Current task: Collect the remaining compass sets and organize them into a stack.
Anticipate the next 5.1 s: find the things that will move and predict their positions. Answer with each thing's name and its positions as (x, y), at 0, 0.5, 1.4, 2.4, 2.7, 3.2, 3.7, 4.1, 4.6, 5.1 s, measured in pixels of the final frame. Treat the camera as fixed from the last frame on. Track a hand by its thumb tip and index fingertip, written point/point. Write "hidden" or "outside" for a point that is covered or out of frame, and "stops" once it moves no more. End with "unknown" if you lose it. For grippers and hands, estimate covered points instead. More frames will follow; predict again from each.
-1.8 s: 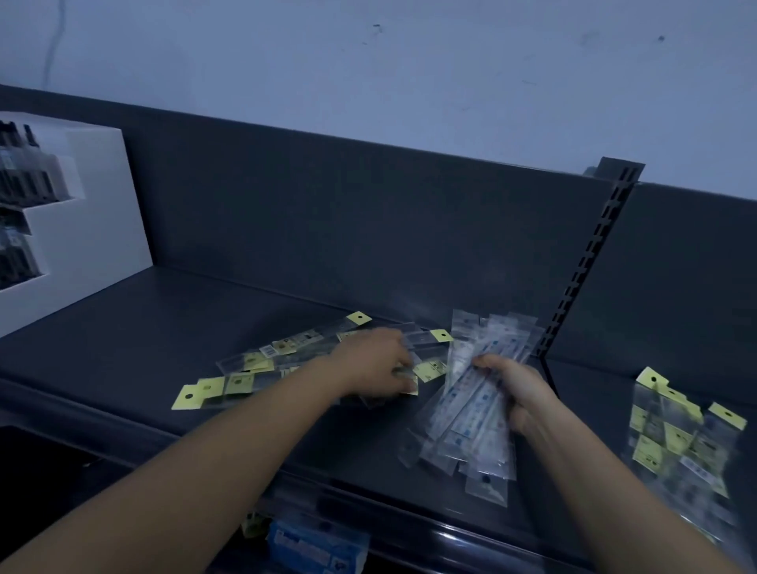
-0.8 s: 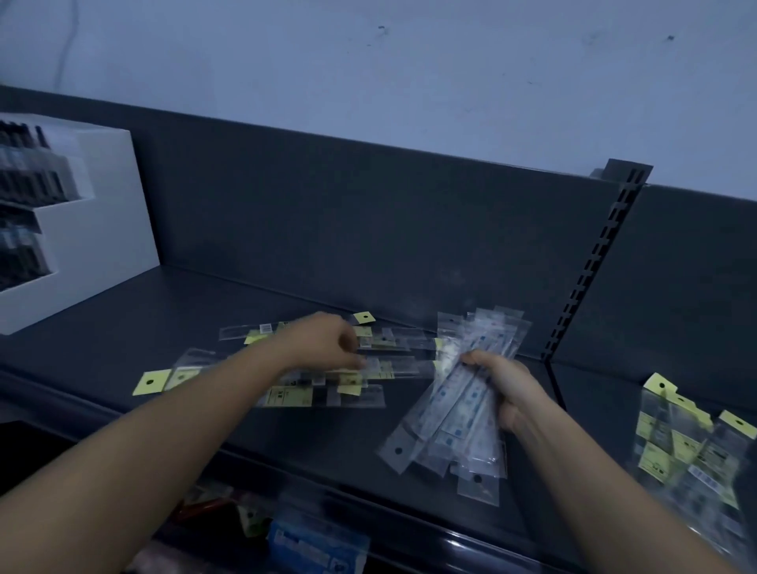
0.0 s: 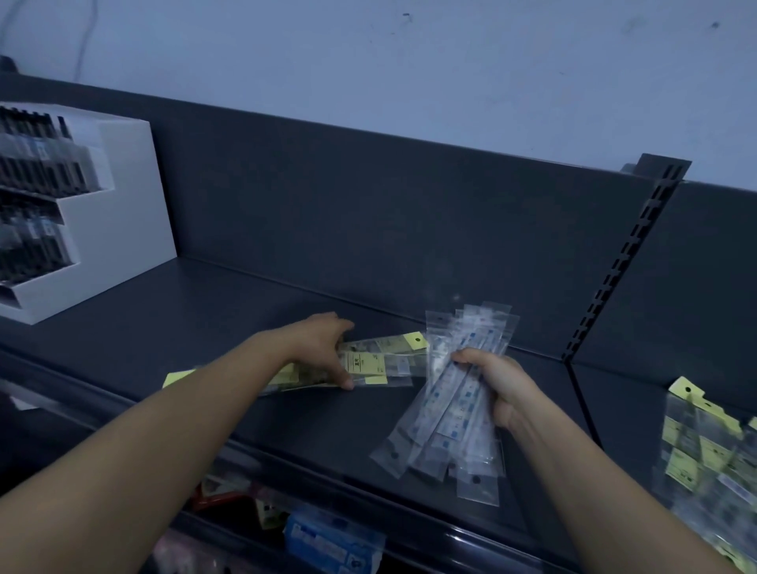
bundle of clear rulers with blue print: (457, 398) (458, 400) (455, 404) (575, 388) (667, 410) outside outside outside outside outside
large bunch of yellow-label rulers: (319, 367) (322, 367) (333, 372) (413, 296) (469, 298) (636, 345) (739, 394) outside outside outside
left hand: (355, 385)/(350, 328) (352, 391)/(345, 348) (361, 398)/(355, 365) (436, 307)/(436, 293) (512, 306)/(480, 282) (709, 345)/(631, 300) outside/(752, 376) outside outside outside
right hand: (448, 360)/(452, 358) (450, 361)/(451, 358) (449, 360)/(453, 358) (574, 342)/(580, 343) (647, 357)/(649, 359) outside outside outside outside outside

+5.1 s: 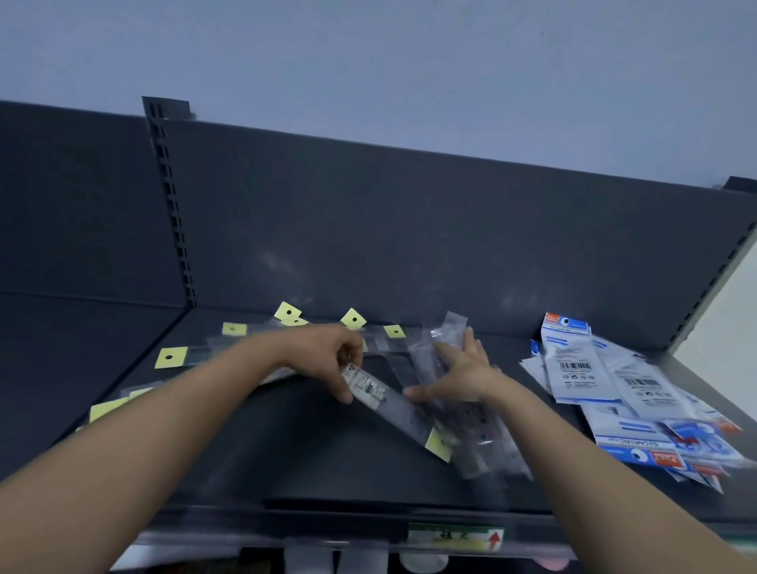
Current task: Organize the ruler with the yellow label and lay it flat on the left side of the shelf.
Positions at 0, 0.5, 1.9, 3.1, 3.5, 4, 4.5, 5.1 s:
bundle of clear rulers with blue print: (467, 402) (456, 412) (465, 385) stops
large bunch of yellow-label rulers: (284, 349) (282, 351) (216, 372) (180, 375) (180, 383) (190, 390) stops
yellow-label ruler: hidden hidden hidden (314, 333) (333, 388) (321, 399) stops
yellow-label ruler: hidden hidden hidden hidden hidden (266, 334) (283, 340) (338, 380)
left hand: (349, 402)/(353, 370) (310, 369)/(294, 340) (224, 388)/(230, 340) (269, 367)/(255, 336) (253, 379)/(238, 354) (260, 346)/(287, 343) (244, 312)/(277, 321) (260, 377)/(244, 352)
right hand: (406, 392)/(436, 336) (403, 384)/(410, 343) (289, 353)/(301, 323) (340, 334)/(333, 342) (360, 374)/(357, 377) (324, 289)/(302, 314) (348, 307)/(353, 299) (348, 372)/(360, 362)

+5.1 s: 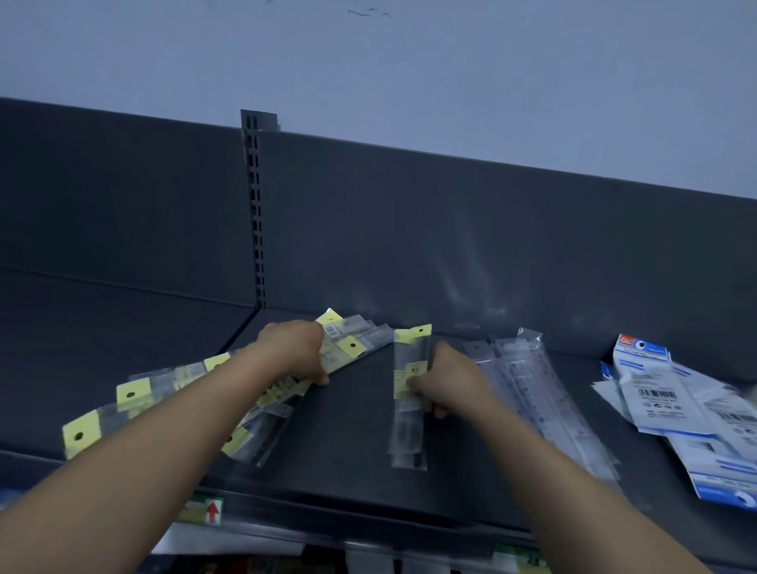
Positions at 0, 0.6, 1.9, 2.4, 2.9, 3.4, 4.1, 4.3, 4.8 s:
yellow-label ruler: hidden (349, 333) (407, 388) (407, 401) stops
small bunch of yellow-label rulers: hidden hidden hidden (299, 319) (320, 265) (317, 255) (317, 291) (324, 303) (333, 316)
yellow-label ruler: hidden hidden hidden hidden (351, 281) (389, 268) (434, 253) (437, 266) (372, 302)
left hand: (331, 379)/(315, 353) (367, 293)/(369, 311) (306, 342)/(318, 336) (292, 337)/(281, 313) (322, 295)/(325, 283) (319, 291)/(319, 284) (333, 273)/(333, 267) (333, 282)/(330, 279) (344, 291)/(350, 283)
right hand: (417, 381)/(428, 371) (356, 347)/(357, 353) (404, 365)/(426, 351) (388, 345)/(404, 331) (347, 291)/(341, 299) (376, 273)/(382, 266) (423, 247)/(431, 263) (425, 264)/(441, 264) (355, 309)/(345, 274)

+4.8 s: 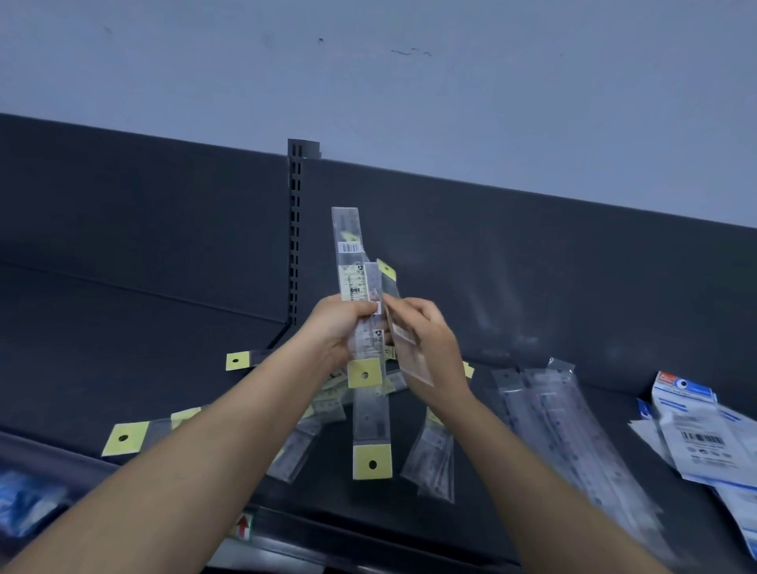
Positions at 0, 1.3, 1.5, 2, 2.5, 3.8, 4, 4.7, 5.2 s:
small bunch of yellow-label rulers: (364, 337) (390, 284) (399, 296) (375, 325) (345, 293) (457, 377) (459, 379) (462, 429) hidden
yellow-label ruler: (405, 325) (442, 312) (439, 321) (423, 338) (430, 343) (457, 381) (464, 373) (468, 432) hidden
yellow-label ruler: hidden hidden hidden hidden hidden (427, 383) (423, 371) (434, 425) (438, 428)
left hand: (377, 313)/(383, 305) (387, 296)/(392, 311) (387, 315)/(418, 297) (348, 316)/(385, 284) (317, 278)/(283, 236) (437, 388)/(413, 402) (435, 399)/(435, 392) (395, 393)/(385, 373) (371, 366)/(366, 346)
right hand: (388, 332)/(379, 297) (432, 312)/(418, 310) (451, 294)/(409, 306) (391, 350)/(371, 348) (407, 329)/(402, 342) (426, 376)/(425, 374) (453, 349)/(435, 369) (452, 393)/(452, 382) (422, 396)/(422, 379)

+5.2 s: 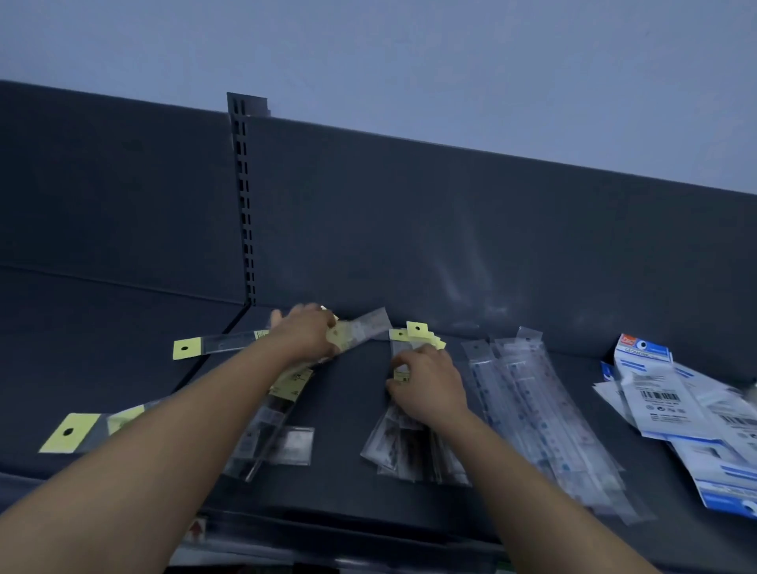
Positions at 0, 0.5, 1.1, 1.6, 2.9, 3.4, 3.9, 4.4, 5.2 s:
handful of yellow-label rulers: (319, 343) (333, 325) (347, 290) (345, 311) (361, 304) (366, 304) (369, 269) (377, 288) (430, 315)
left hand: (338, 346)/(332, 324) (341, 333)/(333, 327) (351, 291)/(353, 287) (337, 306)/(344, 301) (361, 300)/(343, 295) (364, 292)/(355, 272) (366, 260)/(383, 263) (387, 276)/(382, 268) (379, 275)/(371, 279)
right hand: (392, 374)/(392, 356) (383, 367)/(385, 354) (390, 287)/(399, 289) (455, 275)/(453, 281) (358, 297)/(363, 260) (371, 291)/(380, 277) (396, 272)/(397, 267) (397, 265)/(400, 283) (449, 283)/(454, 300)

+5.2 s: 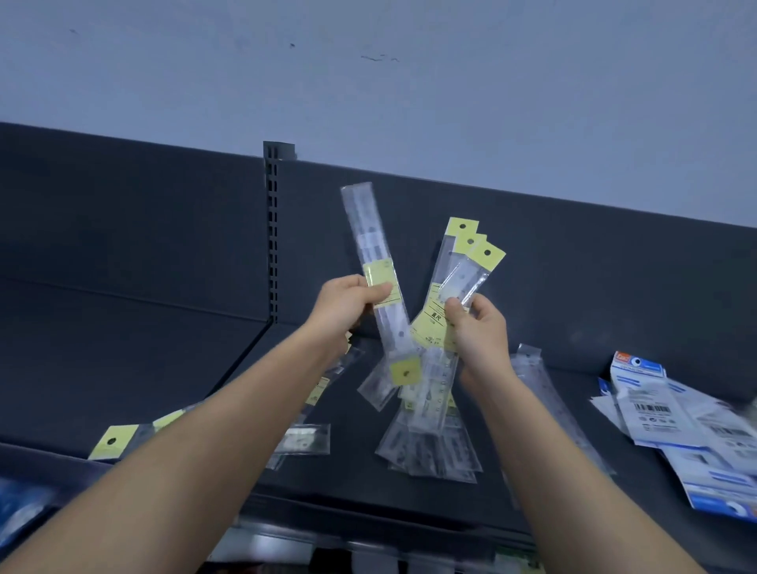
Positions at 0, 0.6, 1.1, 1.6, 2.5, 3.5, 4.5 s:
handful of yellow-label rulers: (432, 320) (419, 345) (422, 348) (422, 401) (410, 409) stops
yellow-label ruler: hidden hidden hidden hidden (289, 335) (331, 300) (414, 371)
yellow-label ruler: hidden hidden hidden hidden (302, 358) (383, 281) (399, 378)
left hand: (390, 293)/(383, 296) (403, 310)/(417, 309) (429, 319)/(427, 270) (421, 390)/(416, 350) (306, 355)/(293, 338) (331, 283)/(342, 288) (320, 384)/(297, 364)
right hand: (451, 300)/(454, 314) (415, 307)/(415, 318) (426, 319)/(418, 326) (429, 375)/(440, 384) (326, 369)/(339, 350) (382, 292)/(390, 286) (416, 371)/(416, 337)

